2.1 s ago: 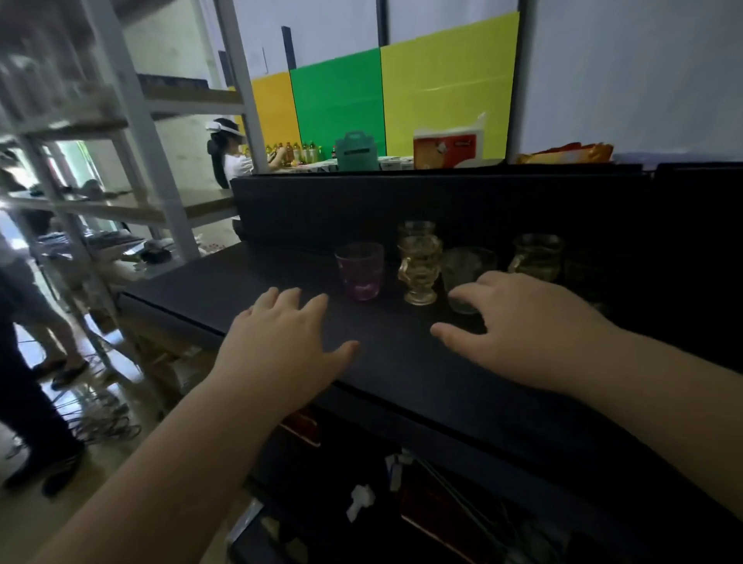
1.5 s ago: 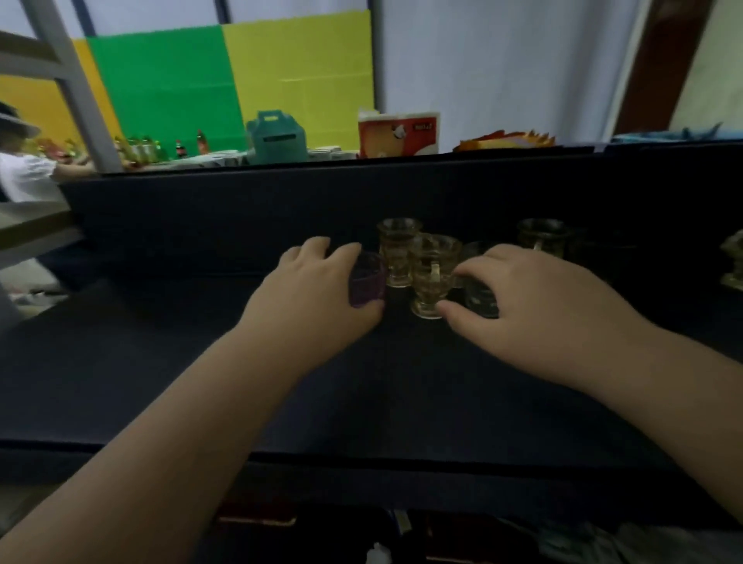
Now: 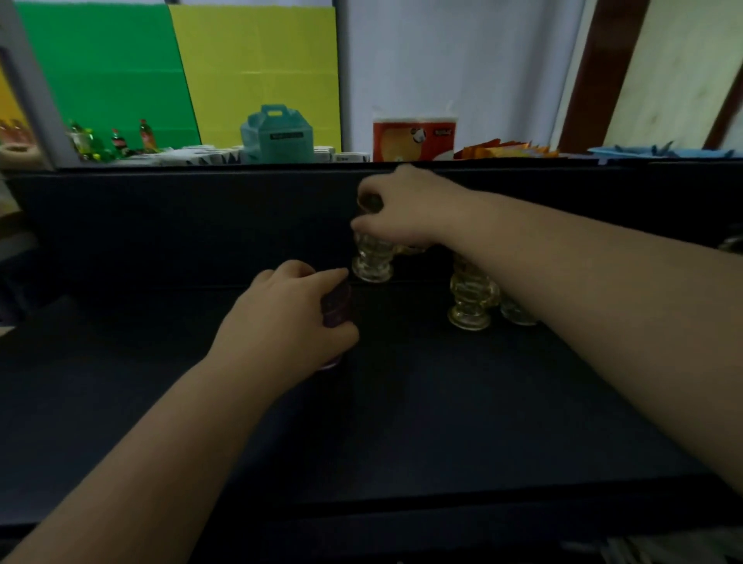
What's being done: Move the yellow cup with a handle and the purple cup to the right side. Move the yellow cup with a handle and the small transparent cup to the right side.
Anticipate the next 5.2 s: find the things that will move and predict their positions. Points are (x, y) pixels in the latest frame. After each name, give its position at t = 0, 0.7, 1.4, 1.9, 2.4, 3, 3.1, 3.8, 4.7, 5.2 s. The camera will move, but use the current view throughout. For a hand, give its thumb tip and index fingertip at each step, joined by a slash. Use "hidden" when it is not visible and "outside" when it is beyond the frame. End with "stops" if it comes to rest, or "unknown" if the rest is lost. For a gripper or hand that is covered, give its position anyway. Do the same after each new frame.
purple cup: (334, 314) (672, 359) outside outside outside outside outside outside outside outside
yellow cup with handle: (374, 242) outside outside outside outside stops
left hand: (358, 322)/(348, 257) outside/(701, 279) outside outside outside outside outside outside outside outside
right hand: (348, 219)/(357, 191) outside outside outside outside outside outside outside outside outside

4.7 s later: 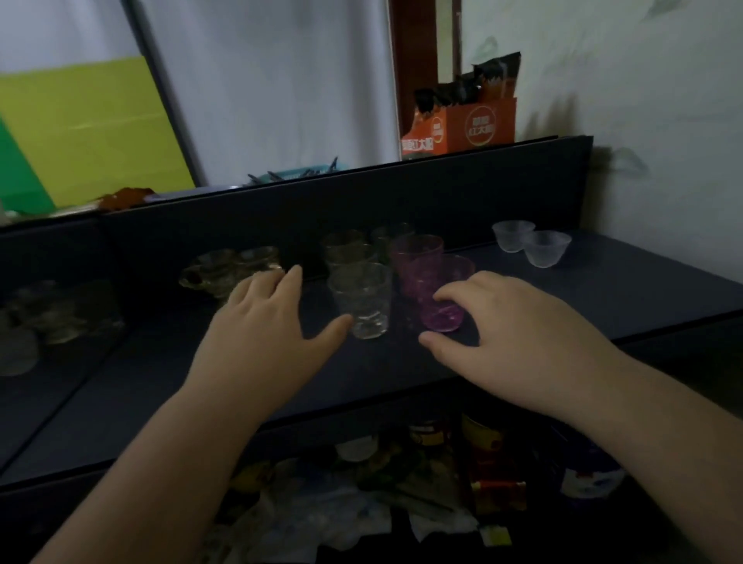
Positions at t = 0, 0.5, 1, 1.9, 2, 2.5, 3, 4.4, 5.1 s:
yellow cup with handle: outside outside outside outside outside outside outside (28, 398) (214, 302)
small ribbed transparent cup: hidden hidden hidden (27, 326) (27, 326) (27, 326) (26, 333) (137, 404) (255, 333)
left hand: (351, 312)/(299, 254) outside outside outside outside outside outside outside (205, 298)/(214, 259)
right hand: (416, 330)/(424, 286) (47, 433)/(122, 337) outside outside outside outside outside (28, 444)/(90, 358) (197, 354)/(227, 293)

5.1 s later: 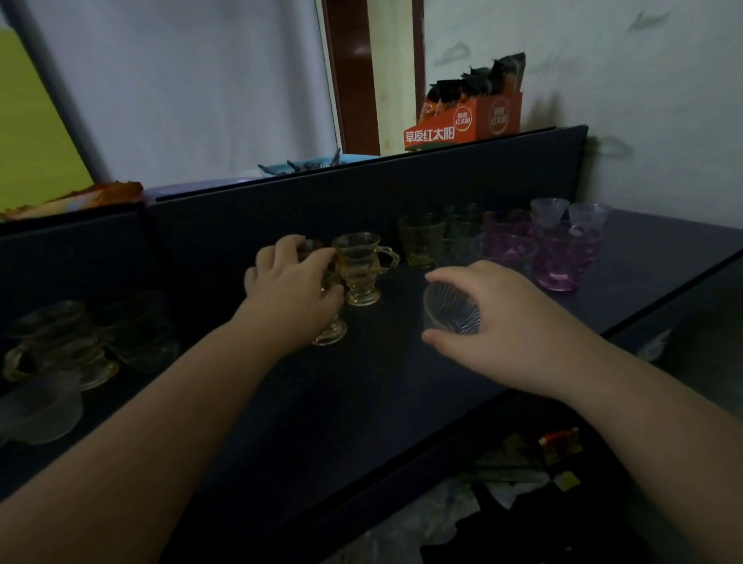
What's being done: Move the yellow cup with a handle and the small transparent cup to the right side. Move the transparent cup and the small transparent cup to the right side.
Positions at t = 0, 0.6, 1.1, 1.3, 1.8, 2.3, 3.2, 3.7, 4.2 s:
small ribbed transparent cup: (450, 308) (710, 290) outside outside (633, 194) (573, 200) (588, 199) (588, 199) hidden
left hand: (344, 287)/(333, 245) (656, 301)/(619, 235) outside/(729, 218) outside/(707, 200) (694, 211)/(662, 172) (661, 207)/(627, 174) outside/(667, 177) (662, 359)/(515, 317) outside
right hand: (421, 336)/(420, 268) (702, 313)/(677, 253) outside outside (633, 204)/(625, 177) (581, 210)/(566, 184) (740, 205)/(686, 201) (700, 306)/(605, 253) (564, 472)/(461, 344)

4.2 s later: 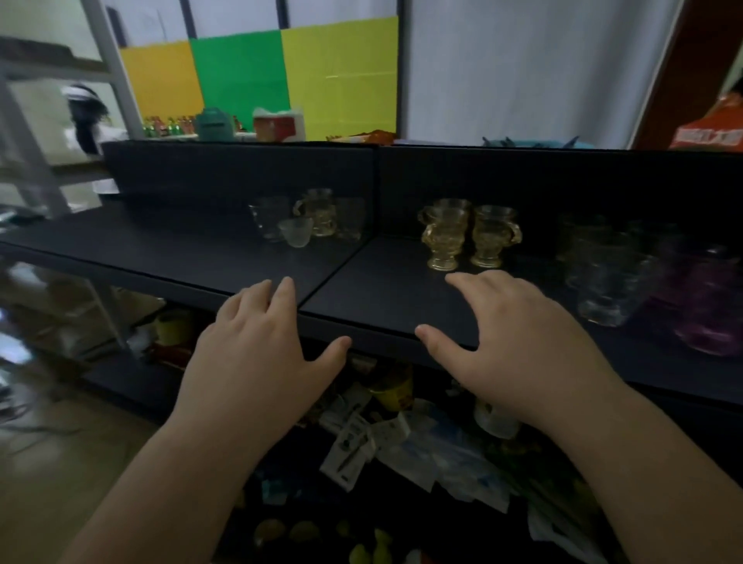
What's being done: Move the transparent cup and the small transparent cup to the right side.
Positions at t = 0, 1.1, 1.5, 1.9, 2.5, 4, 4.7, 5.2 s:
small ribbed transparent cup: (296, 231) (296, 231) (296, 231) (296, 231) (296, 231) (471, 370) outside outside
transparent cup: (271, 219) (271, 219) (271, 219) (271, 219) (265, 217) (355, 276) outside outside
left hand: (352, 333)/(288, 262) (169, 270)/(146, 217) (211, 240)/(199, 196) (264, 225)/(265, 183) (264, 228)/(282, 190) (348, 309)/(391, 229) outside outside
right hand: (416, 321)/(442, 262) (192, 265)/(234, 224) (219, 249)/(255, 212) (256, 247)/(279, 197) (269, 246)/(288, 204) (398, 356)/(471, 313) outside outside

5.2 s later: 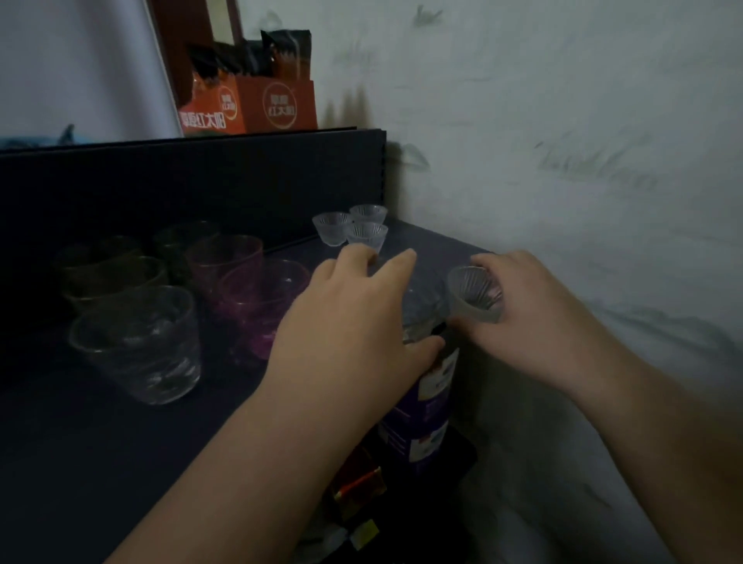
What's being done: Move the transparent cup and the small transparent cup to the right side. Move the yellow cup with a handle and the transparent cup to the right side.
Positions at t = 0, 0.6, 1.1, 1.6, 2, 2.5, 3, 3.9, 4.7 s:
small ribbed transparent cup: (475, 294) (391, 243) (390, 235) (405, 230) stops
transparent cup: (420, 309) (411, 231) (313, 200) (262, 230) (265, 237) (259, 231) stops
left hand: (451, 332)/(420, 223) (439, 251)/(398, 184) (343, 204)/(298, 149) (290, 234)/(260, 200) (298, 238)/(257, 192) (233, 224)/(154, 131) unknown
right hand: (445, 320)/(467, 257) (399, 250)/(403, 217) (396, 236)/(388, 204) (378, 263)/(359, 213) (379, 260)/(359, 207) (341, 250)/(317, 186) outside unknown

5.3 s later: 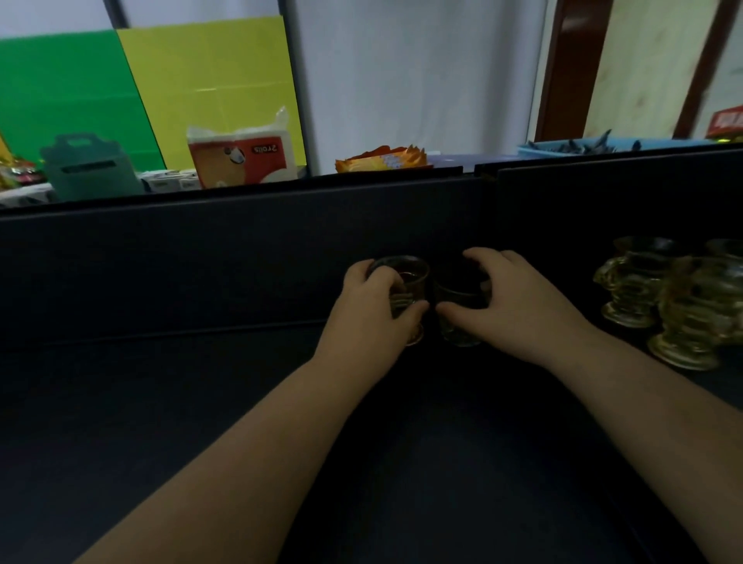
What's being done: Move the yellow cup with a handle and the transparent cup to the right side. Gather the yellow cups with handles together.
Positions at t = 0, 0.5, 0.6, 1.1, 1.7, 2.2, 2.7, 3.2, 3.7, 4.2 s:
yellow cup with handle: (403, 297) (412, 306) (427, 313) outside outside outside outside stops
transparent cup: (462, 302) (497, 308) (521, 330) outside outside outside outside outside outside hidden
left hand: (428, 305)/(413, 289) (435, 307)/(417, 306) (451, 313)/(432, 310) outside outside outside outside outside outside outside
right hand: (436, 307)/(462, 244) (471, 312)/(504, 242) (496, 336)/(530, 252) outside outside outside outside outside outside outside

